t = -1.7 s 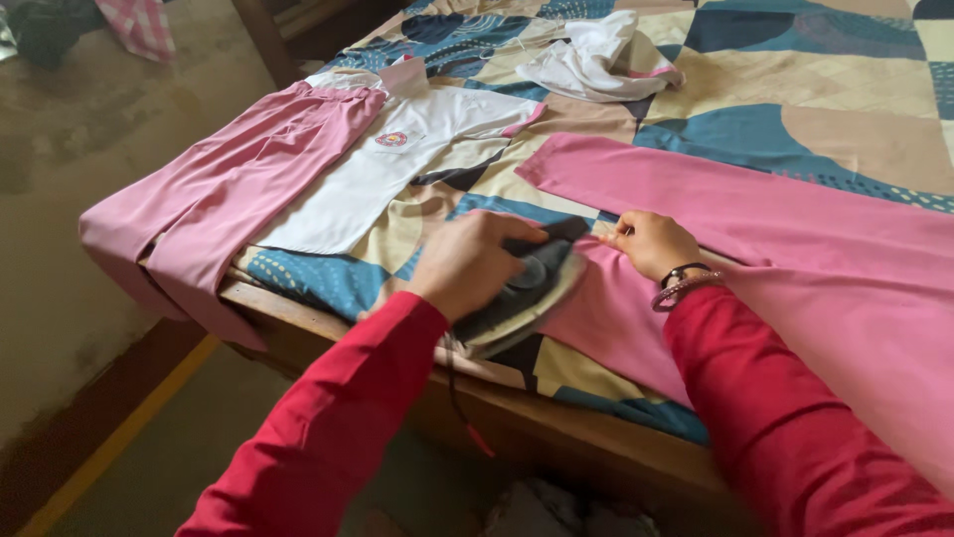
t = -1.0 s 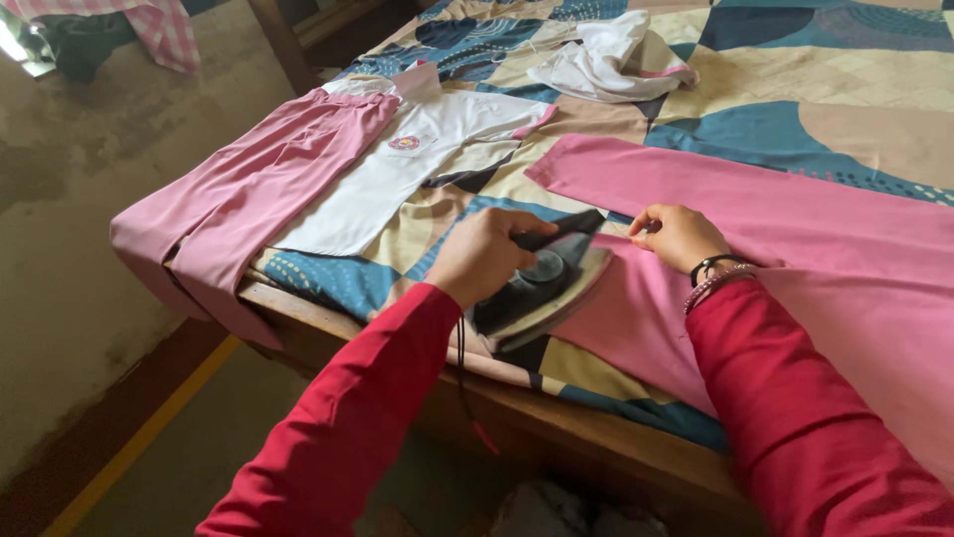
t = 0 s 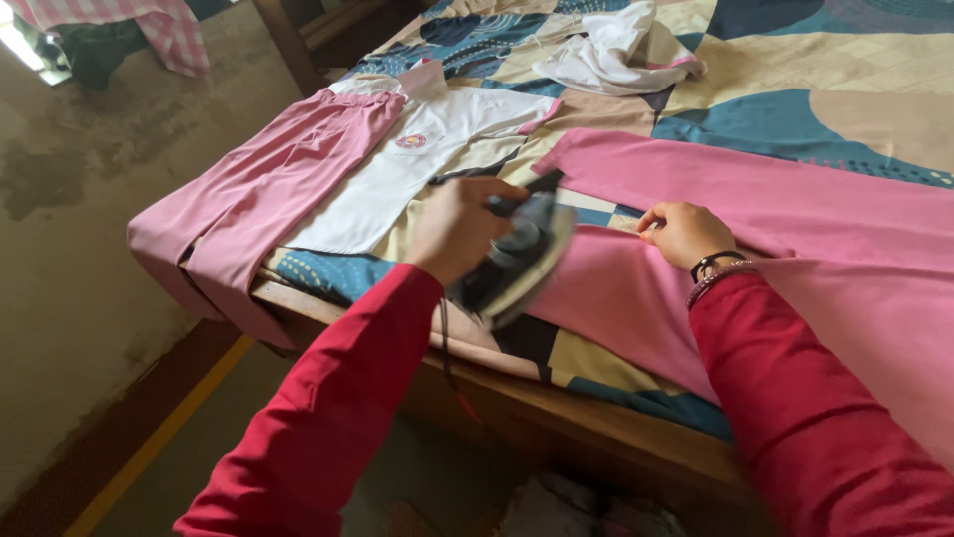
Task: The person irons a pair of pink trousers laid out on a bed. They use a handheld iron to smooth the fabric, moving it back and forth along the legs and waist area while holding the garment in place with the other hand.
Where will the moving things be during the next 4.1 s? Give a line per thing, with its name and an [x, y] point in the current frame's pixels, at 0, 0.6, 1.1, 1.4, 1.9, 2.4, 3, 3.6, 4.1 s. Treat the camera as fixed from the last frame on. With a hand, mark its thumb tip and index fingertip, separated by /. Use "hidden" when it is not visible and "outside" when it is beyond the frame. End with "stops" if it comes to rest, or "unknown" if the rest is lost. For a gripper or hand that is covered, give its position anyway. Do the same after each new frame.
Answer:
black electric iron: [516, 254] [495, 252] [484, 250] [473, 249] [468, 248] [468, 250] [464, 253] [466, 250] [467, 246]
left hand: [508, 235]/[514, 196] [478, 221]/[494, 199] [475, 205]/[484, 198] [454, 213]/[468, 200] [449, 210]/[460, 195] [446, 219]/[458, 201] [446, 228]/[457, 203] stops
right hand: [644, 237]/[644, 228] [623, 219]/[623, 211] [632, 351]/[620, 303] [634, 338]/[626, 292] [638, 329]/[639, 285] [644, 324]/[652, 276] [651, 322]/[655, 280] [657, 318]/[664, 279] [659, 315]/[668, 277]

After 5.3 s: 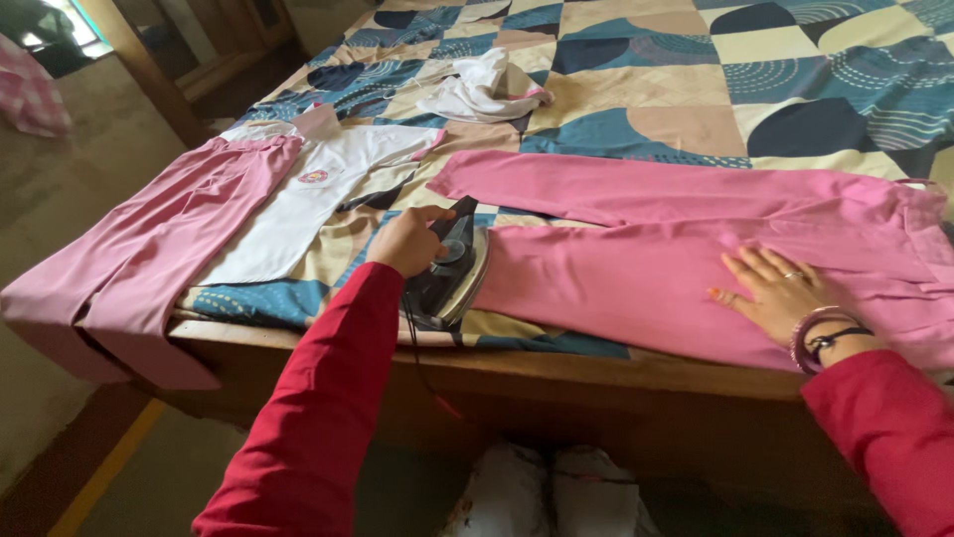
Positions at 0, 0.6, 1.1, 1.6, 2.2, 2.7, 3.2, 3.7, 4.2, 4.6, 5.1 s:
black electric iron: [450, 265] [501, 265] [493, 262] [630, 256] [679, 289] [670, 274] [664, 271] [665, 268] [674, 270] [685, 276] [739, 293]
left hand: [444, 252]/[452, 214] [483, 245]/[495, 213] [475, 227]/[488, 206] [622, 239]/[624, 200] [680, 269]/[684, 231] [672, 249]/[676, 218] [660, 247]/[669, 218] [664, 233]/[670, 221] [669, 239]/[681, 215] [693, 254]/[691, 218] [742, 269]/[742, 232]
right hand: [715, 295]/[728, 250] [806, 337]/[786, 308] [789, 340]/[812, 295] [799, 338]/[815, 301] [828, 328]/[832, 325] [830, 326]/[837, 326] [829, 327]/[837, 327] [821, 330]/[831, 331] [822, 333]/[830, 334] [820, 330]/[828, 327] [840, 316]/[847, 309]

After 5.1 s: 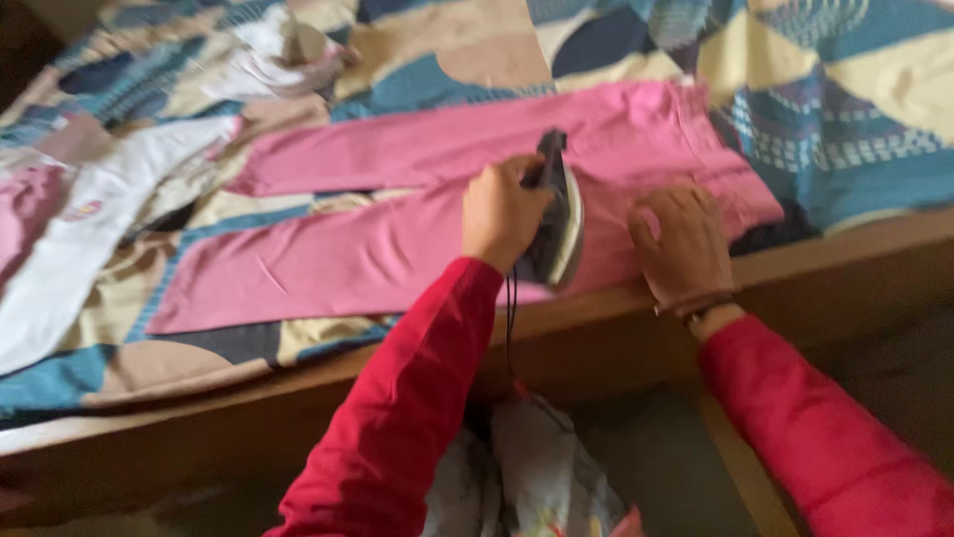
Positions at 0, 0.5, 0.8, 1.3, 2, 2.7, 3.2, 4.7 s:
black electric iron: [550, 216] [564, 209] [565, 197] [563, 192] [562, 192] [560, 207] [577, 190] [645, 167]
left hand: [546, 192]/[539, 155] [559, 189]/[549, 151] [557, 176]/[549, 139] [556, 170]/[549, 134] [558, 172]/[551, 137] [553, 188]/[551, 151] [573, 169]/[566, 135] [660, 130]/[637, 100]
right hand: [633, 215]/[638, 206] [641, 211]/[647, 201] [643, 215]/[644, 214] [648, 221]/[643, 223] [644, 213]/[649, 223] [744, 169]/[761, 150] [756, 163]/[778, 184] [758, 177]/[762, 193]

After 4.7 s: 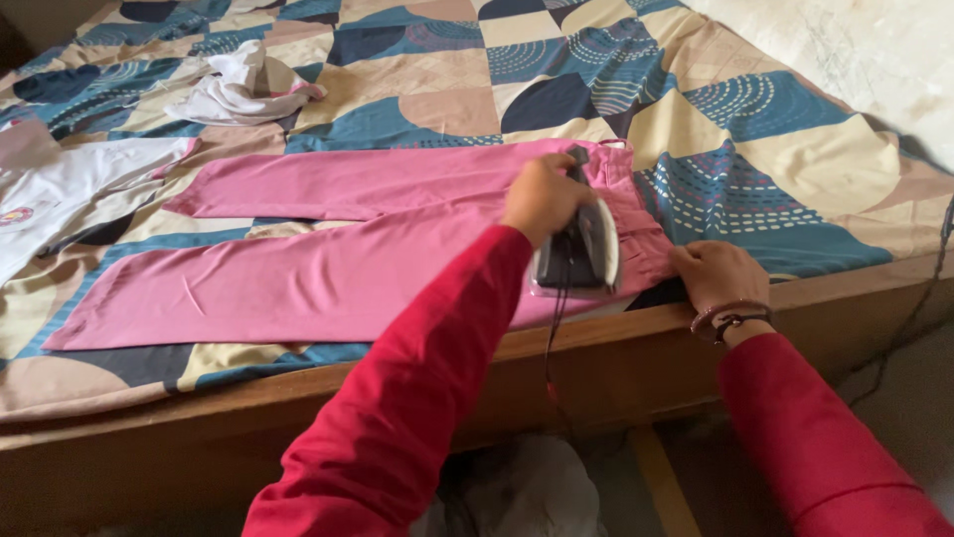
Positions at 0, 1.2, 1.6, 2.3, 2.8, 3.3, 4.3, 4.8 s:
black electric iron: [577, 231] [588, 217] [579, 211] [569, 214] [598, 202] [595, 165] [576, 164] [563, 173]
left hand: [590, 199]/[574, 170] [591, 186]/[593, 158] [589, 170]/[566, 151] [472, 254]/[476, 240] [445, 227]/[452, 220] [444, 233]/[452, 224] stops
right hand: [675, 250]/[681, 264] [676, 249]/[684, 256] [681, 247]/[691, 256] [598, 213]/[634, 159] [603, 179]/[625, 143] [612, 148]/[621, 117] [589, 139]/[603, 121] [579, 148]/[579, 146]

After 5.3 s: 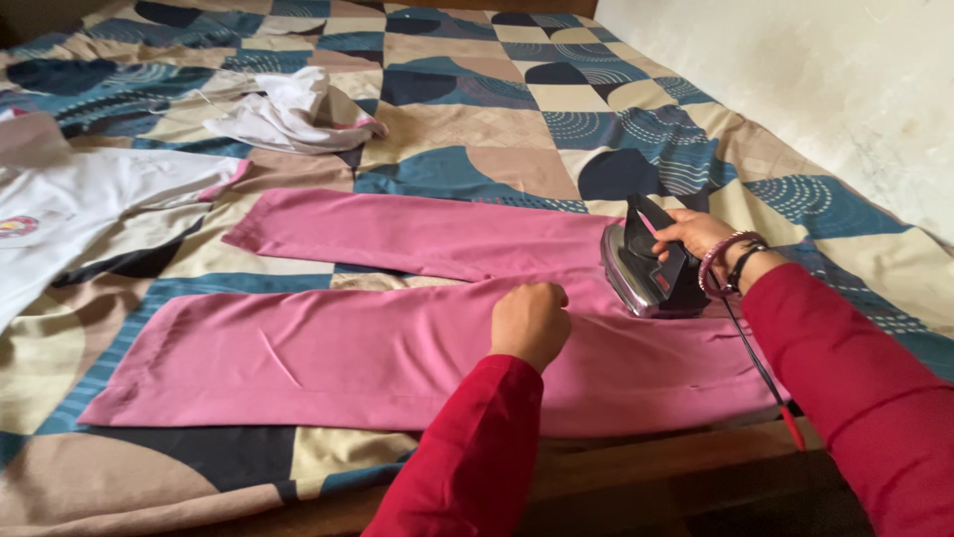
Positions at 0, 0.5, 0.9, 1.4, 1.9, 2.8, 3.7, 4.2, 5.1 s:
black electric iron: [650, 261] [646, 265] [623, 249] [609, 257] [596, 261] [601, 245] [586, 242] [581, 247] [554, 238]
left hand: [555, 311]/[561, 305] [552, 304]/[552, 307] [555, 304]/[556, 309] [541, 294]/[544, 298] [538, 290]/[539, 295] [535, 279]/[520, 256] [603, 243]/[596, 217] [594, 245]/[589, 213] [560, 229]/[558, 199]
right hand: [657, 234]/[649, 227] [654, 234]/[647, 231] [627, 217]/[623, 211] [613, 221]/[612, 209] [607, 225]/[597, 222] [657, 286]/[650, 257] [642, 292]/[643, 257] stops

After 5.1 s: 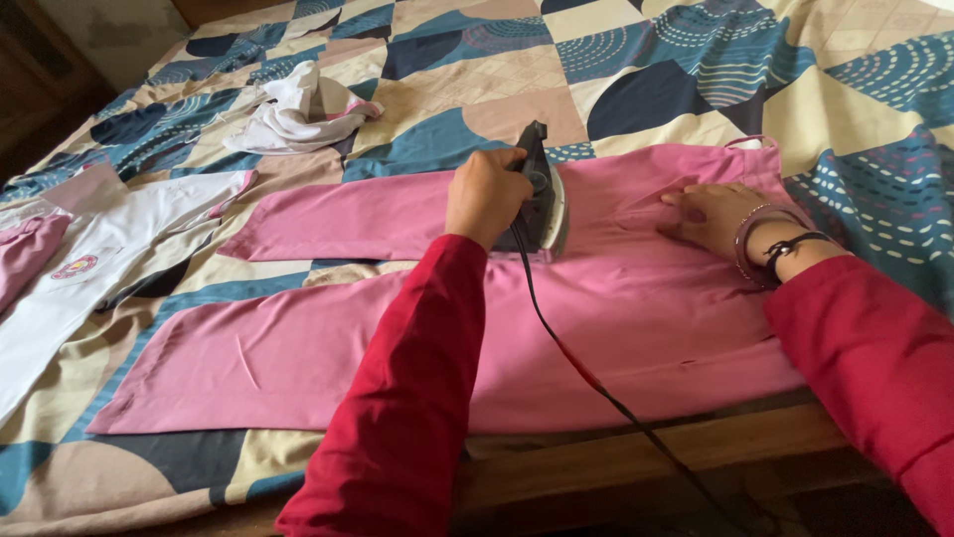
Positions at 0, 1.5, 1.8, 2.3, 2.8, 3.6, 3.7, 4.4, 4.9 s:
black electric iron: [535, 197] [498, 196] [483, 196] [476, 201] [473, 189] [478, 190] [477, 190] [465, 187] [454, 195]
left hand: [527, 188]/[525, 152] [473, 170]/[479, 154] [457, 172]/[464, 155] [453, 164]/[454, 158] [447, 163]/[453, 152] [454, 166]/[457, 152] [454, 168]/[456, 152] [437, 165]/[443, 148] [429, 165]/[428, 165]

